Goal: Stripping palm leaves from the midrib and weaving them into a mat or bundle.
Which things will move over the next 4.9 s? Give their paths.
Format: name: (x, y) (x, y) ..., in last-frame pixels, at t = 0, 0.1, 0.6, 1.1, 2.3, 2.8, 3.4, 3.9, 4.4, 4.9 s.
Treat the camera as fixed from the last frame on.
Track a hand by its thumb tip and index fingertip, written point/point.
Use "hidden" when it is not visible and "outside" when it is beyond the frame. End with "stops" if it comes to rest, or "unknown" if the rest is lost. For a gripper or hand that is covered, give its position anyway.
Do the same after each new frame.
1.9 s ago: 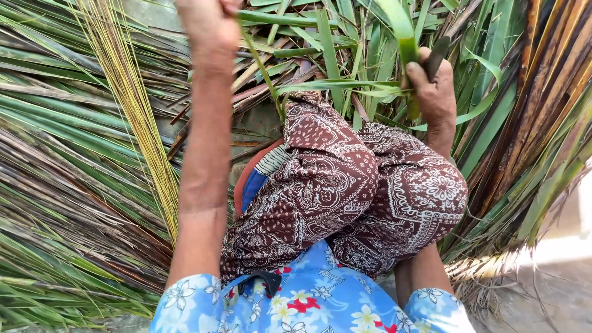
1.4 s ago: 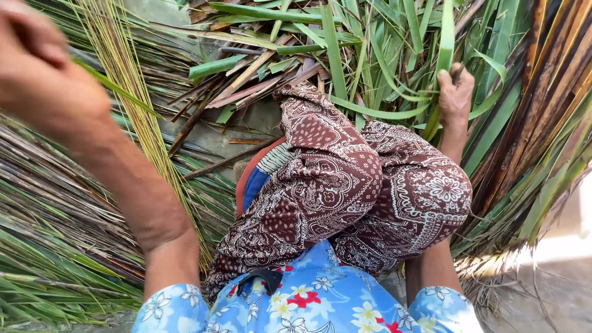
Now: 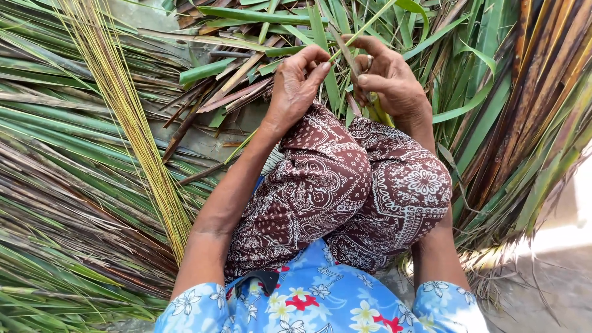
knife with yellow-green handle: (359, 72) (359, 73) (356, 74) (357, 70) (378, 66) (385, 64) (363, 74) (362, 73) (366, 73) (386, 65)
thin palm leaflet midrib: (347, 44) (352, 47) (357, 51) (357, 56) (342, 71) (310, 93) (363, 55) (358, 56) (349, 64) (325, 87)
left hand: (327, 66)/(331, 65) (333, 68)/(335, 68) (343, 56)/(348, 55) (358, 56)/(360, 57) (308, 90)/(303, 97) (256, 123)/(253, 128) (366, 58)/(373, 58) (359, 53)/(364, 59) (359, 62)/(358, 67) (314, 93)/(310, 98)
right hand: (358, 80)/(348, 41) (356, 81)/(350, 42) (351, 81)/(355, 48) (350, 80)/(363, 51) (369, 68)/(384, 45) (377, 66)/(395, 42) (352, 83)/(370, 52) (351, 81)/(366, 49) (362, 80)/(371, 56) (378, 66)/(391, 50)

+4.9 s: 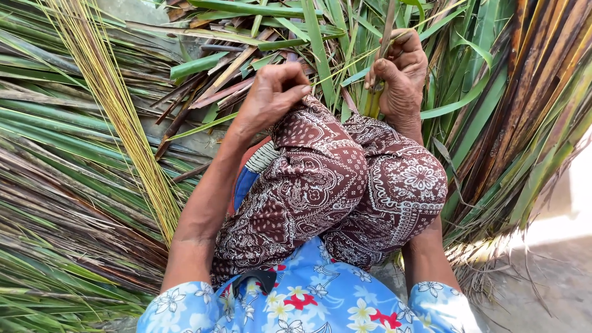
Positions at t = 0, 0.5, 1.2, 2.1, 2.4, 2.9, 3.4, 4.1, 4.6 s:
knife with yellow-green handle: (381, 59) (384, 57) (387, 51) (399, 61) (403, 64) (414, 55) (473, 44) (388, 72) (352, 78)
thin palm leaflet midrib: (319, 82) (281, 106) (179, 161) (290, 98) (292, 94) (285, 72) (300, 70) (309, 75) (310, 78)
left hand: (308, 89)/(304, 93) (229, 134)/(227, 141) (101, 210)/(103, 204) (231, 129)/(232, 130) (229, 129)/(229, 129) (242, 114)/(243, 116) (255, 112)/(256, 117) (282, 91)/(281, 95) (303, 80)/(298, 92)
right hand: (372, 61)/(386, 44) (372, 60)/(387, 43) (382, 53)/(397, 41) (382, 51)/(387, 39) (395, 47)/(408, 22) (422, 40)/(411, 35) (522, 48)/(522, 37) (392, 45)/(392, 40) (352, 73)/(354, 53)

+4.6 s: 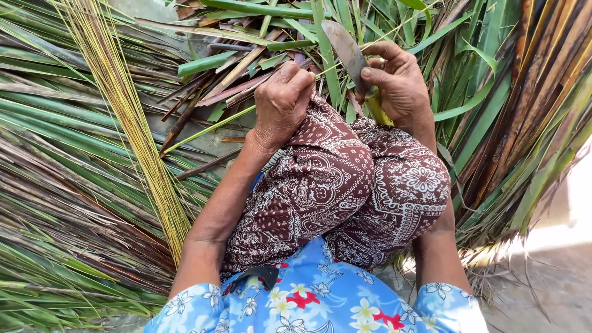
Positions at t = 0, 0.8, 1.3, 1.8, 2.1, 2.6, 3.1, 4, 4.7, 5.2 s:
knife with yellow-green handle: (361, 76) (376, 69) (384, 64) (388, 63) (389, 61) (393, 61) (394, 59) (385, 63) (372, 67) (368, 74)
thin palm leaflet midrib: (319, 74) (301, 95) (275, 109) (253, 116) (232, 124) (193, 130) (78, 135) (284, 52) (343, 61) (328, 75)
left hand: (313, 76)/(307, 87) (266, 112)/(264, 120) (216, 137)/(216, 142) (180, 154)/(180, 156) (162, 163)/(162, 165) (128, 180)/(128, 179) (9, 139)/(10, 136) (292, 73)/(290, 73) (339, 61)/(336, 68) (343, 67)/(343, 74)
right hand: (362, 70)/(364, 51) (377, 68)/(381, 50) (386, 67)/(392, 47) (389, 67)/(397, 44) (390, 65)/(399, 44) (397, 59)/(405, 41) (394, 62)/(402, 45) (388, 59)/(393, 49) (373, 68)/(376, 59) (370, 74)/(378, 57)

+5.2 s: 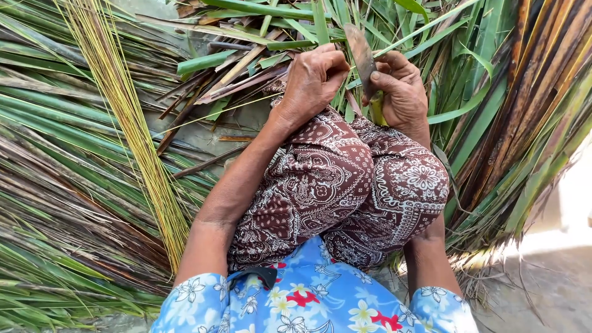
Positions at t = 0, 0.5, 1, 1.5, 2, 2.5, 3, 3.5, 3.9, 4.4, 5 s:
knife with yellow-green handle: (368, 76) (369, 79) (371, 78) (385, 70) (361, 82) (361, 80) (372, 79) (380, 73) (384, 72) (350, 90) (373, 71)
thin palm leaflet midrib: (328, 76) (313, 90) (285, 108) (233, 136) (272, 93) (334, 72) (310, 94) (260, 129) (249, 137) (338, 75) (315, 86)
left hand: (344, 69)/(344, 76) (324, 83)/(323, 93) (283, 111)/(283, 115) (210, 151)/(209, 152) (261, 103)/(261, 108) (350, 74)/(348, 78) (286, 110)/(285, 115) (228, 155)/(229, 153) (217, 165)/(217, 165) (323, 83)/(326, 82) (302, 93)/(295, 99)
right hand: (370, 76)/(378, 60) (374, 76)/(379, 59) (377, 76)/(382, 57) (390, 70)/(395, 52) (366, 80)/(365, 56) (365, 78)/(368, 62) (373, 77)/(377, 66) (383, 74)/(388, 57) (387, 73)/(394, 59) (352, 83)/(350, 64) (376, 72)/(379, 59)

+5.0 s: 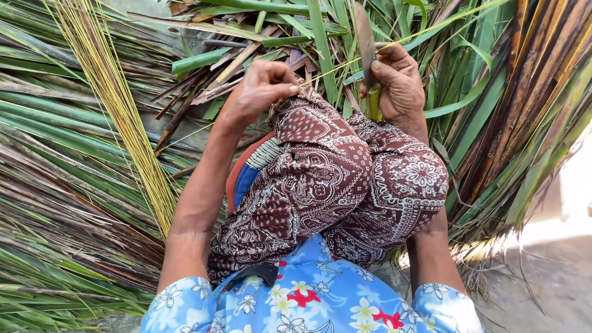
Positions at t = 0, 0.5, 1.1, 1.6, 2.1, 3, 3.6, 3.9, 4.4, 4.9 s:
knife with yellow-green handle: (369, 65) (402, 60) (350, 80) (365, 71) (364, 69) (358, 75) (376, 66) (369, 68) (377, 67) (379, 66)
thin palm leaflet midrib: (310, 81) (195, 137) (327, 70) (325, 76) (325, 79) (321, 85) (286, 105) (286, 103) (285, 105) (266, 120)
left hand: (297, 89)/(290, 95) (189, 147)/(186, 146) (336, 63)/(339, 68) (326, 75)/(324, 80) (328, 76)/(328, 82) (327, 84)/(326, 88) (259, 115)/(261, 121) (271, 110)/(271, 115) (292, 100)/(287, 109) (250, 128)/(249, 136)
right hand: (372, 65)/(375, 52) (406, 52)/(413, 38) (353, 76)/(351, 58) (365, 71)/(367, 59) (366, 69)/(368, 61) (360, 71)/(363, 63) (377, 67)/(381, 59) (373, 66)/(377, 56) (376, 69)/(381, 59) (378, 68)/(385, 58)

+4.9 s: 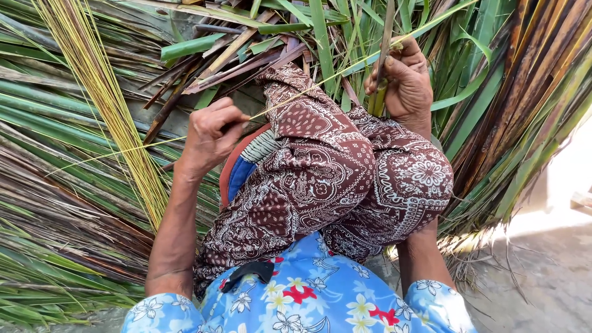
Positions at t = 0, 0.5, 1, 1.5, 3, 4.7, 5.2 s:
knife with yellow-green handle: (383, 57) (384, 57) (385, 55) (350, 76) (370, 66) (373, 75) (374, 75)
thin palm leaflet midrib: (264, 112) (260, 124) (221, 127) (339, 63) (307, 89) (305, 48) (339, 53)
left hand: (247, 121)/(246, 129) (214, 149)/(214, 153) (197, 150)/(197, 153) (341, 58)/(346, 71) (314, 89)/(313, 92) (243, 26)/(245, 39) (330, 43)/(336, 46)
right hand: (382, 60)/(390, 49) (385, 59)/(393, 49) (384, 61)/(388, 47) (356, 72)/(357, 54) (373, 65)/(377, 54) (361, 62)/(360, 71) (348, 81)/(346, 78)

